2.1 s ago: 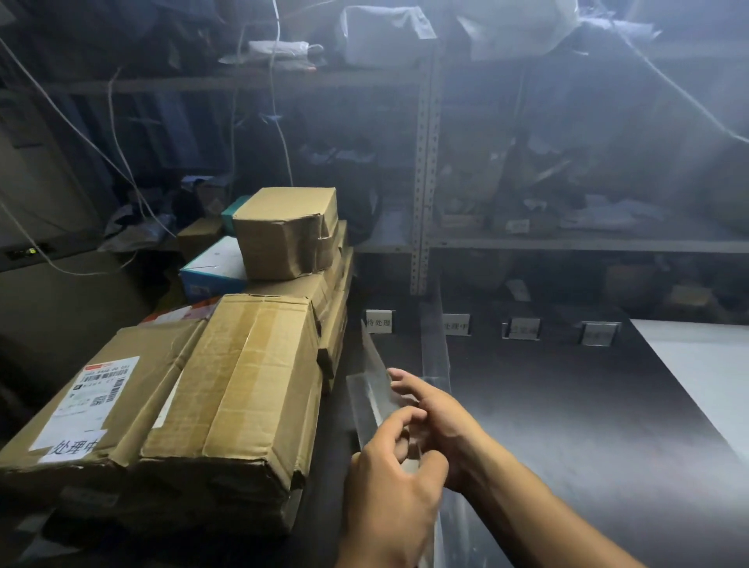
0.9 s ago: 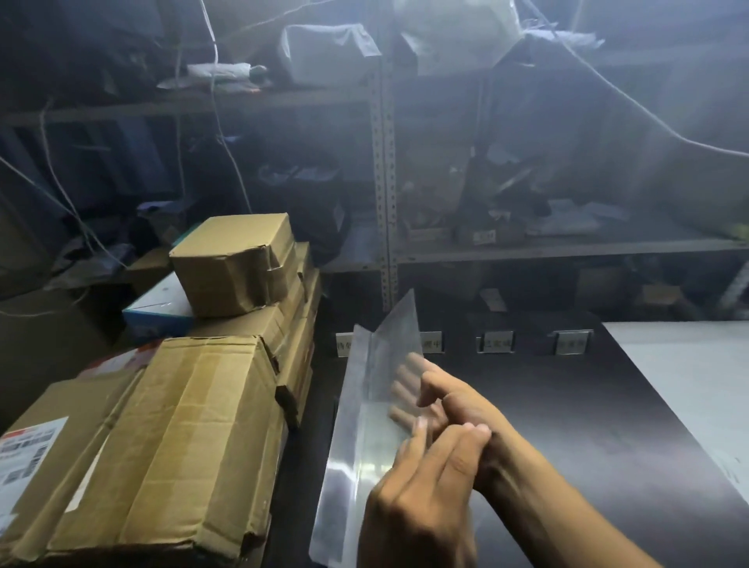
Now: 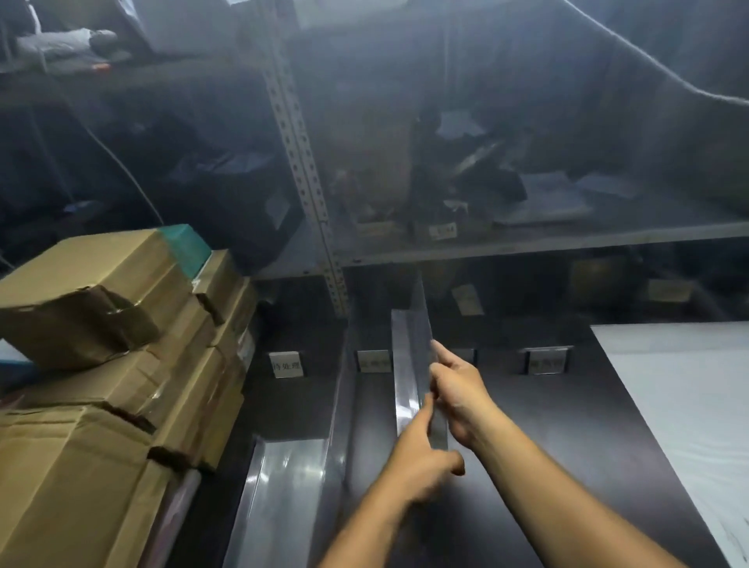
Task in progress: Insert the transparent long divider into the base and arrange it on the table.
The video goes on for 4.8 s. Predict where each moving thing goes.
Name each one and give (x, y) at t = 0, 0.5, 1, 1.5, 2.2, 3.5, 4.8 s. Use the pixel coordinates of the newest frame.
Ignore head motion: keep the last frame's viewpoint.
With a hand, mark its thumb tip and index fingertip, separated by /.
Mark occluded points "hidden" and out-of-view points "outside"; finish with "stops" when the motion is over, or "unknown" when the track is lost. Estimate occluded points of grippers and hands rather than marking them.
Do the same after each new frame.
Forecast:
transparent long divider: (418, 372) (426, 409) (430, 399) (429, 393) (431, 391) (434, 382) (434, 382)
left hand: (457, 465)/(436, 381) (445, 445)/(437, 395) (443, 415)/(442, 378) (442, 403)/(448, 370) (444, 404)/(446, 369) (308, 432)/(317, 402) outside
right hand: (430, 382)/(413, 340) (434, 388)/(431, 372) (441, 374)/(435, 360) (442, 372)/(437, 360) (443, 374)/(438, 362) (370, 431)/(365, 414) outside/(257, 520)

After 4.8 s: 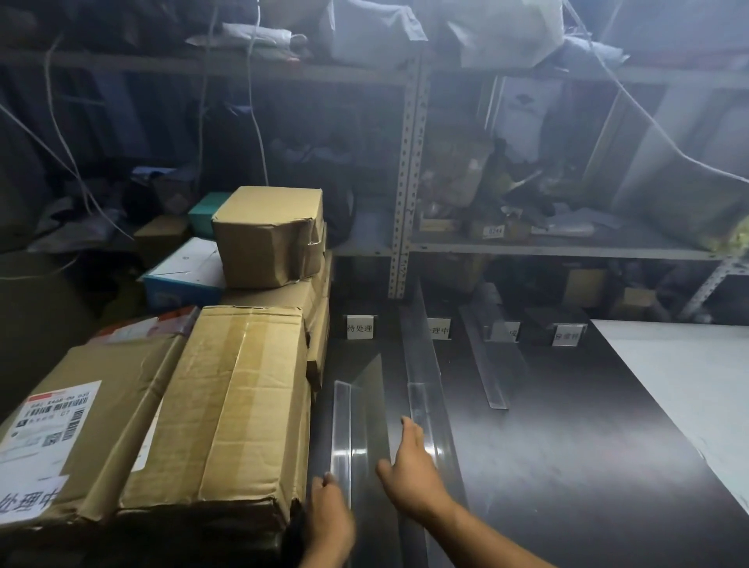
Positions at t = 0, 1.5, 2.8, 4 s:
transparent long divider: (363, 463) (353, 447) (548, 426) (556, 480)
left hand: (335, 503)/(328, 478) (345, 444)/(339, 432) (590, 437)/(582, 396) (592, 494)/(556, 447)
right hand: (384, 458)/(399, 417) (384, 427)/(376, 441) (551, 370)/(538, 365) (566, 445)/(554, 437)

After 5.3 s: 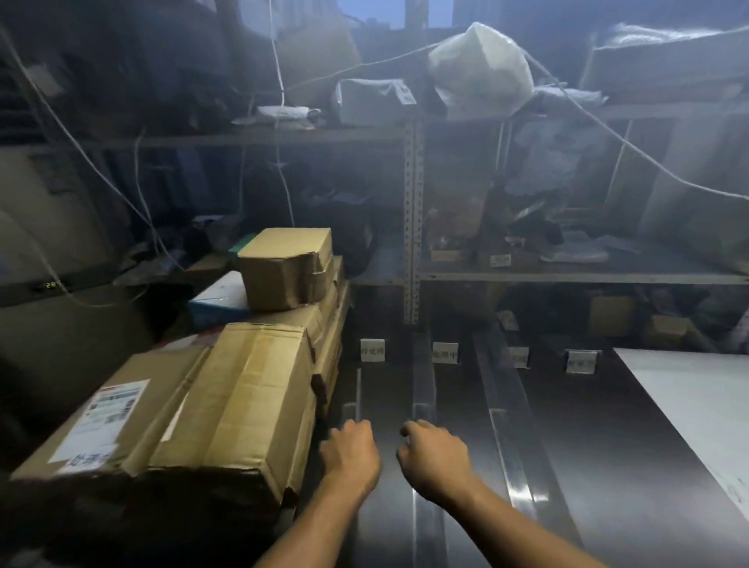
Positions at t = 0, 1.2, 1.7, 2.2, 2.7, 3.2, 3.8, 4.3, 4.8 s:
transparent long divider: hidden (343, 478) (339, 464) (348, 417) (407, 395) (540, 364) (591, 373) (580, 382) (583, 383)
left hand: (366, 437)/(365, 422) (346, 469)/(342, 485) (335, 433)/(340, 433) (369, 427)/(370, 393) (440, 406)/(437, 366) (581, 382)/(568, 344) (625, 378)/(618, 356) (607, 385)/(596, 366) (612, 385)/(588, 366)
right hand: (403, 438)/(401, 425) (368, 451)/(349, 478) (349, 423)/(331, 439) (364, 387)/(361, 387) (428, 356)/(415, 359) (565, 331)/(541, 329) (603, 349)/(590, 344) (590, 362)/(579, 358) (594, 368)/(585, 364)

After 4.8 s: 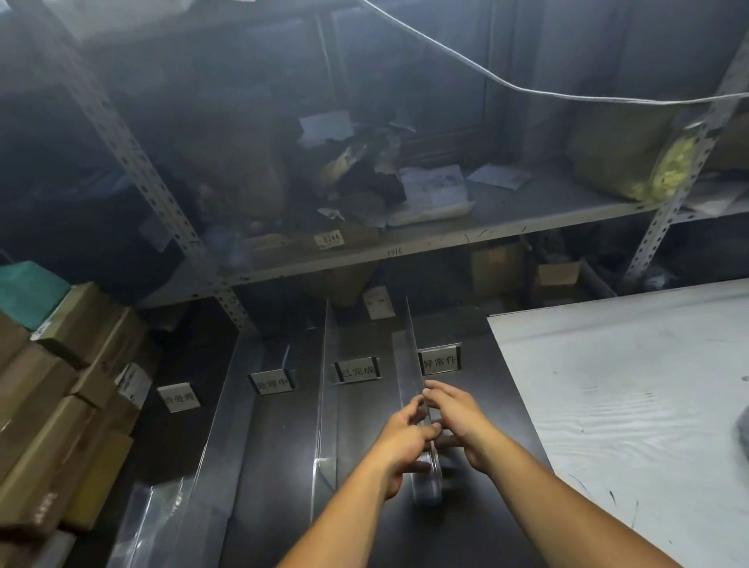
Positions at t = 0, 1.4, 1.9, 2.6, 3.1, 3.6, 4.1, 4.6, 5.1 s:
left hand: (437, 425)/(421, 389) outside outside outside outside outside outside outside outside
right hand: (425, 393)/(421, 383) outside/(147, 540) outside outside outside outside outside outside/(37, 558) (403, 562)/(389, 540)

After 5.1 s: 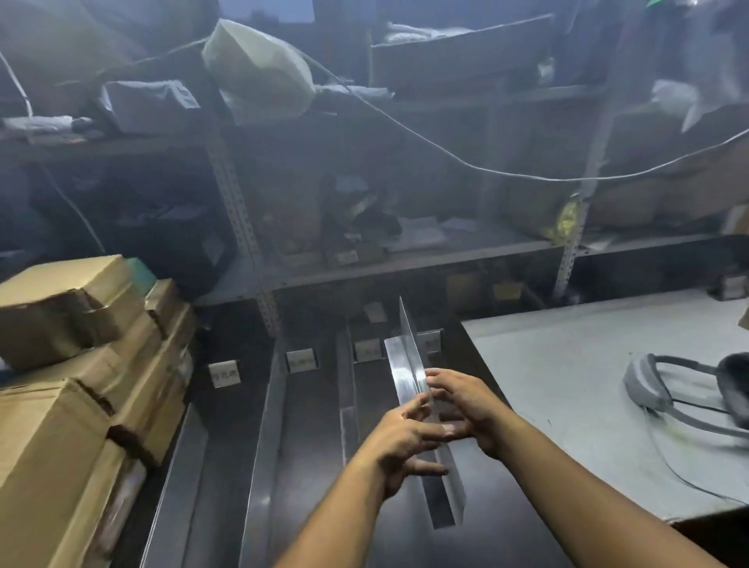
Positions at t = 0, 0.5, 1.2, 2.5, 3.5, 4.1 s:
transparent long divider: (424, 424) (440, 474) (445, 484) (438, 454) stops
transparent long divider: hidden hidden hidden hidden (124, 542) (105, 513)
left hand: (455, 433)/(434, 391) (472, 497)/(452, 449) (485, 503)/(478, 461) (178, 485)/(189, 469) (115, 541)/(127, 528) (113, 517)/(142, 463)
right hand: (430, 376)/(421, 373) (452, 442)/(446, 436) (460, 451)/(454, 458) (239, 450)/(243, 439) (138, 530)/(135, 528) (129, 448)/(130, 461)

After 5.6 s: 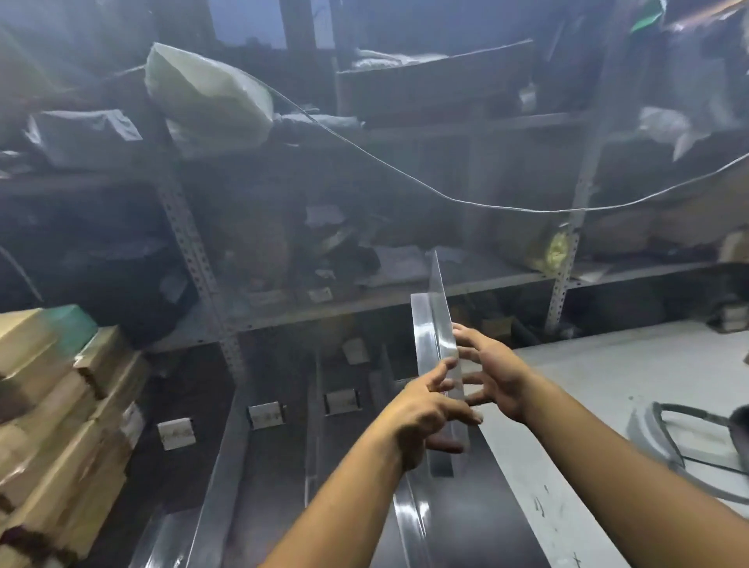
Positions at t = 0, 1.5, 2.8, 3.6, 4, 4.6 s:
transparent long divider: (440, 375) (461, 420) (479, 405) stops
left hand: (476, 420)/(457, 355) (509, 412)/(480, 391) (266, 397)/(272, 388) unknown
right hand: (456, 331)/(438, 328) (474, 375)/(466, 372) (337, 371)/(341, 352) unknown

